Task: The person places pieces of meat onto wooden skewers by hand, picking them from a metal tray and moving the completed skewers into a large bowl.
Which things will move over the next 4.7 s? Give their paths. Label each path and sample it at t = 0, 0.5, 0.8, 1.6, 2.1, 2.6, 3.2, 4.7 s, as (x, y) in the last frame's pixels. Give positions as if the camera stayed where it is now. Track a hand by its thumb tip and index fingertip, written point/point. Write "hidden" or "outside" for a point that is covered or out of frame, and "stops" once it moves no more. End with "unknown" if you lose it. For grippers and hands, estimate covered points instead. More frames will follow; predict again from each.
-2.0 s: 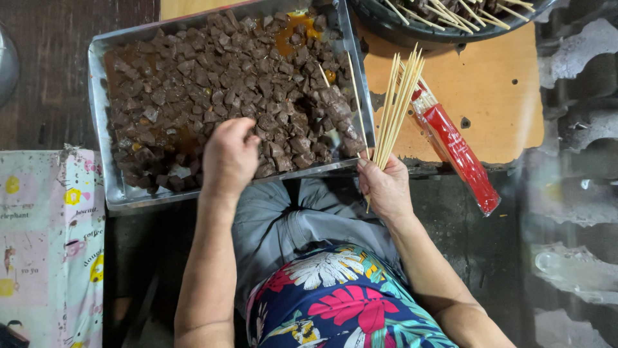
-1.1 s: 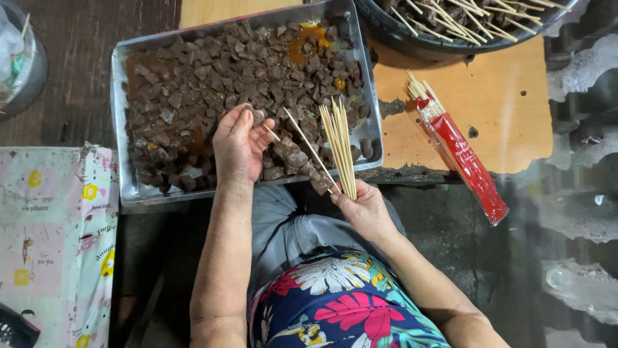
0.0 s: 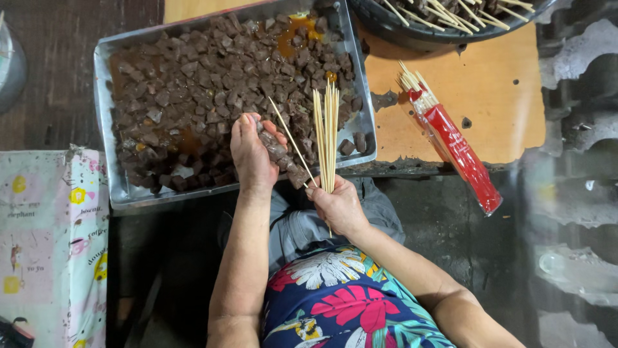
bundle of wooden skewers: (327, 143) (338, 138) (377, 115) (421, 81) (455, 54) (395, 99) (372, 99) (297, 154)
wooden skewer with meat: (284, 159) (285, 147) (322, 124) hidden hidden hidden hidden hidden
brown meat cube: (260, 130) (261, 119) (301, 92) hidden hidden hidden hidden hidden
left hand: (242, 114)/(259, 116) (227, 124)/(235, 110) (246, 146)/(230, 138) (243, 153)/(223, 144) (241, 146)/(223, 138) (237, 137)/(221, 131) (244, 135)/(227, 131) (185, 154)/(177, 149)
right hand: (311, 190)/(312, 189) (322, 185)/(321, 183) (354, 167)/(353, 166) outside (433, 113)/(434, 112) (387, 140)/(384, 134) (379, 138)/(378, 133) (313, 191)/(307, 190)

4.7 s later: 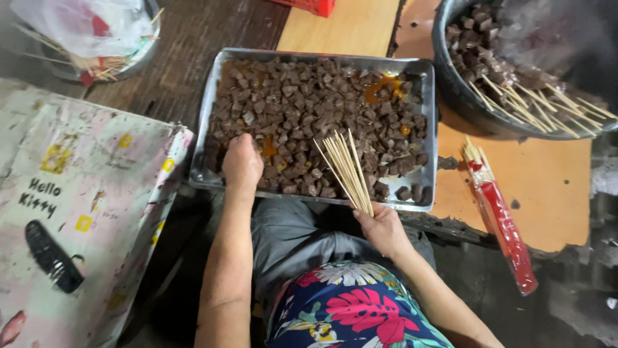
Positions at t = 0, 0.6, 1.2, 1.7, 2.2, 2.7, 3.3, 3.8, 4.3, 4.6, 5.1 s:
bundle of wooden skewers: (351, 176) (351, 176) (345, 177) (333, 162) (359, 154) (359, 165) (352, 160) (347, 163) (340, 162) (339, 158) (343, 163)
wooden skewer with meat: (335, 174) (319, 181) (316, 181) (304, 167) (326, 157) (330, 168) (321, 164) (317, 167) (315, 173) (311, 165) (311, 162)
brown meat cube: hidden (278, 142) (281, 142) (302, 164) (336, 171) (339, 182) (331, 180) (327, 182) (322, 182) (320, 179) (322, 177)
brown meat cube: hidden hidden hidden hidden hidden hidden (272, 116) (283, 127) (293, 141) (306, 157) (312, 164)
left hand: (254, 149)/(250, 142) (268, 134)/(269, 129) (280, 137)/(282, 130) (304, 157)/(306, 156) (265, 118)/(267, 104) (270, 121)/(272, 104) (267, 117)/(272, 107) (277, 119)/(286, 114) (295, 136)/(300, 134) (306, 154)/(312, 156) (271, 140)/(281, 140)
right hand: (356, 213)/(351, 210) (349, 217)/(345, 211) (346, 216)/(342, 212) (332, 203)/(329, 200) (351, 194)/(349, 190) (354, 202)/(352, 200) (350, 203)/(345, 198) (346, 205)/(342, 200) (339, 205)/(335, 200) (337, 198)/(333, 195) (338, 201)/(338, 194)

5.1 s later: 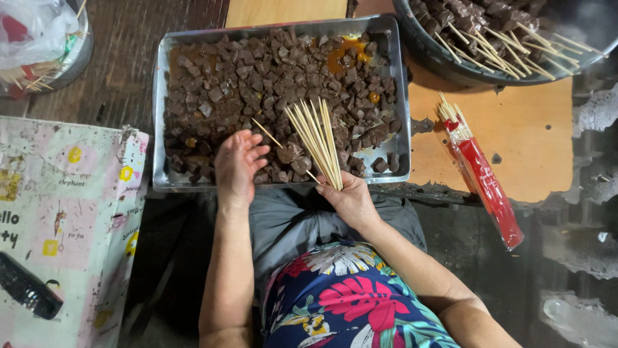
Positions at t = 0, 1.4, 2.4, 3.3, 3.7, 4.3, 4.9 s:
bundle of wooden skewers: (320, 147) (333, 142) (327, 147) (373, 143) (373, 146) (391, 138) (379, 135)
wooden skewer with meat: (286, 151) (295, 148) (288, 155) (335, 145) (334, 145) (350, 136) (339, 135)
brown meat cube: (300, 165) (310, 161) (303, 169) (345, 161) (345, 161) (360, 154) (348, 151)
brown meat cube: (288, 153) (297, 151) (291, 158) (336, 148) (335, 148) (351, 140) (340, 138)
brown meat cube: hidden (238, 98) (278, 146) (327, 135) (326, 135) (344, 126) (332, 123)
left hand: (238, 134)/(250, 131) (233, 96)/(237, 89) (253, 138)/(251, 129) (230, 96)/(234, 87) (263, 79)/(257, 79) (262, 89)/(256, 72) (260, 69)/(260, 74)
right hand: (320, 188)/(319, 180) (331, 183)/(327, 177) (324, 189)/(321, 182) (362, 183)/(359, 181) (362, 185)/(359, 182) (374, 178)/(371, 175) (365, 176)/(362, 172)

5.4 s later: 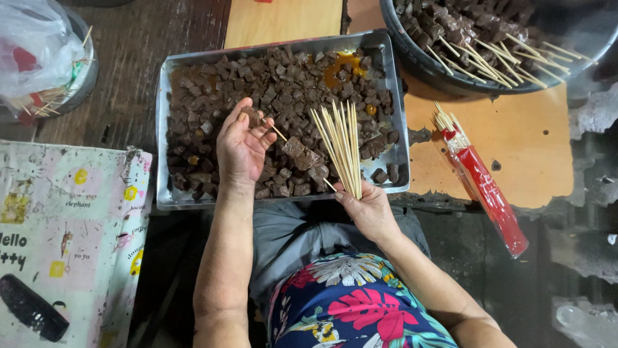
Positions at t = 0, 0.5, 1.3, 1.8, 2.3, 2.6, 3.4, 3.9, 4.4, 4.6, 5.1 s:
bundle of wooden skewers: (345, 153) (332, 161) (325, 158) (360, 148) (395, 147) (385, 149) (346, 154) (337, 156) (394, 121) (500, 60) (476, 5)
wooden skewer with meat: (303, 158) (296, 166) (290, 170) (319, 156) (350, 148) (344, 150) (306, 160) (302, 165) (346, 126) (437, 59) hidden
brown meat cube: (318, 172) (312, 180) (299, 181) (334, 179) (366, 173) (360, 175) (327, 182) (322, 186) (364, 154) (445, 90) hidden
brown meat cube: (306, 160) (299, 170) (290, 169) (325, 166) (357, 161) (351, 162) (316, 170) (311, 175) (355, 140) hidden hidden
brown meat cube: (294, 148) (286, 159) (283, 158) (316, 154) (350, 147) (344, 149) (305, 158) (300, 164) (346, 127) hidden hidden
brown meat cube: (252, 117) (257, 132) (288, 137) (305, 139) (342, 133) (336, 134) (293, 145) (289, 153) (337, 112) hidden hidden
brown meat cube: hidden hidden hidden hidden hidden (258, 79) (272, 118) (279, 141) (329, 97) hidden hidden
left hand: (243, 116)/(250, 99) (253, 128)/(257, 114) (264, 131)/(273, 130) (255, 109)/(257, 114) (264, 78)/(269, 63) (265, 85)/(261, 71) (264, 115)/(269, 107) (273, 137)/(278, 131) (270, 154)/(255, 140) (274, 161)/(258, 148) (272, 161)/(259, 151)
right hand: (339, 195)/(335, 189) (335, 201)/(330, 195) (316, 201)/(314, 197) (346, 194)/(345, 190) (375, 189)/(375, 186) (369, 190)/(368, 186) (340, 198)/(338, 192) (334, 199)/(331, 194) (375, 171)/(372, 167) (463, 116)/(456, 108) (481, 34)/(487, 35)

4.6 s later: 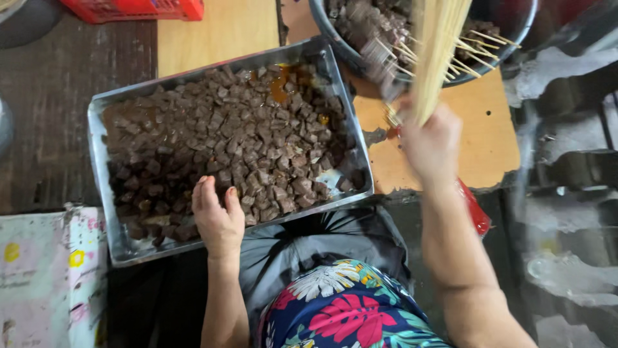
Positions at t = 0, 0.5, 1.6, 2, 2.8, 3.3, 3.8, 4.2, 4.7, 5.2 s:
bundle of wooden skewers: (436, 53) outside (329, 186) (356, 172) (323, 182) (323, 185) (317, 180) (325, 147) (367, 147) (371, 151)
wooden skewer with meat: hidden hidden hidden hidden (289, 198) (286, 200) (285, 203) (285, 163) (325, 155) (328, 158)
brown meat cube: hidden hidden hidden hidden (241, 166) (237, 166) (249, 175) (293, 173) (332, 167) (334, 169)
left hand: (232, 189)/(212, 178) (230, 188)/(214, 181) (225, 180)/(210, 170) (298, 188)/(297, 171) (229, 170)/(237, 154) (224, 161)/(235, 155) (243, 169)/(255, 165) (256, 177)/(256, 166) (288, 163)/(296, 152) (291, 156)/(294, 155)
right hand: (413, 114)/(404, 106) (417, 25)/(423, 25) (332, 237)/(325, 235) (352, 214)/(343, 209) (326, 229)/(324, 227) (326, 232)/(325, 230) (317, 229)/(313, 225) (322, 199)/(320, 202) (350, 193)/(350, 192) (353, 196)/(353, 194)

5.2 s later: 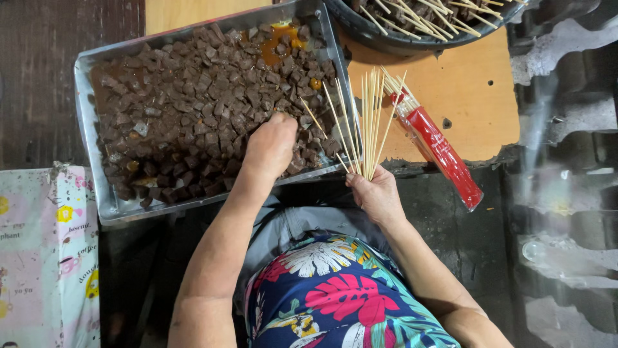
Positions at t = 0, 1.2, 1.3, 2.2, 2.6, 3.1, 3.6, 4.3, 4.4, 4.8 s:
bundle of wooden skewers: (370, 128) (313, 150) (314, 149) (354, 129) (355, 131) (371, 124) (363, 132) (337, 144) (333, 145) (320, 154)
wooden skewer with meat: (324, 135) (278, 170) (275, 167) (309, 139) (313, 141) (328, 131) (321, 140) (295, 160) (291, 161) (282, 172)
brown meat cube: (331, 147) (286, 179) (286, 179) (318, 155) (322, 156) (337, 147) (329, 155) (307, 173) (304, 175) (296, 183)
brown meat cube: hidden (248, 145) (252, 149) (309, 139) (313, 141) (328, 131) (321, 141) (296, 160) (292, 161) (282, 171)
brown meat cube: hidden hidden hidden hidden hidden hidden hidden (247, 123) (246, 127) (241, 139)
left hand: (287, 133)/(290, 132) (253, 142)/(256, 137) (258, 148)/(261, 145) (246, 113)/(258, 95) (245, 113)/(252, 102) (254, 131)/(259, 121) (256, 134)/(260, 117) (242, 121)/(243, 112) (239, 125)/(241, 115) (232, 134)/(234, 126)
right hand: (350, 175)/(350, 173) (310, 199)/(309, 198) (309, 198)/(309, 198) (337, 176)/(337, 177) (340, 178)/(341, 180) (352, 172)/(352, 174) (347, 178)/(348, 178) (330, 194)/(331, 196) (328, 196)/(328, 199) (319, 201)/(320, 204)

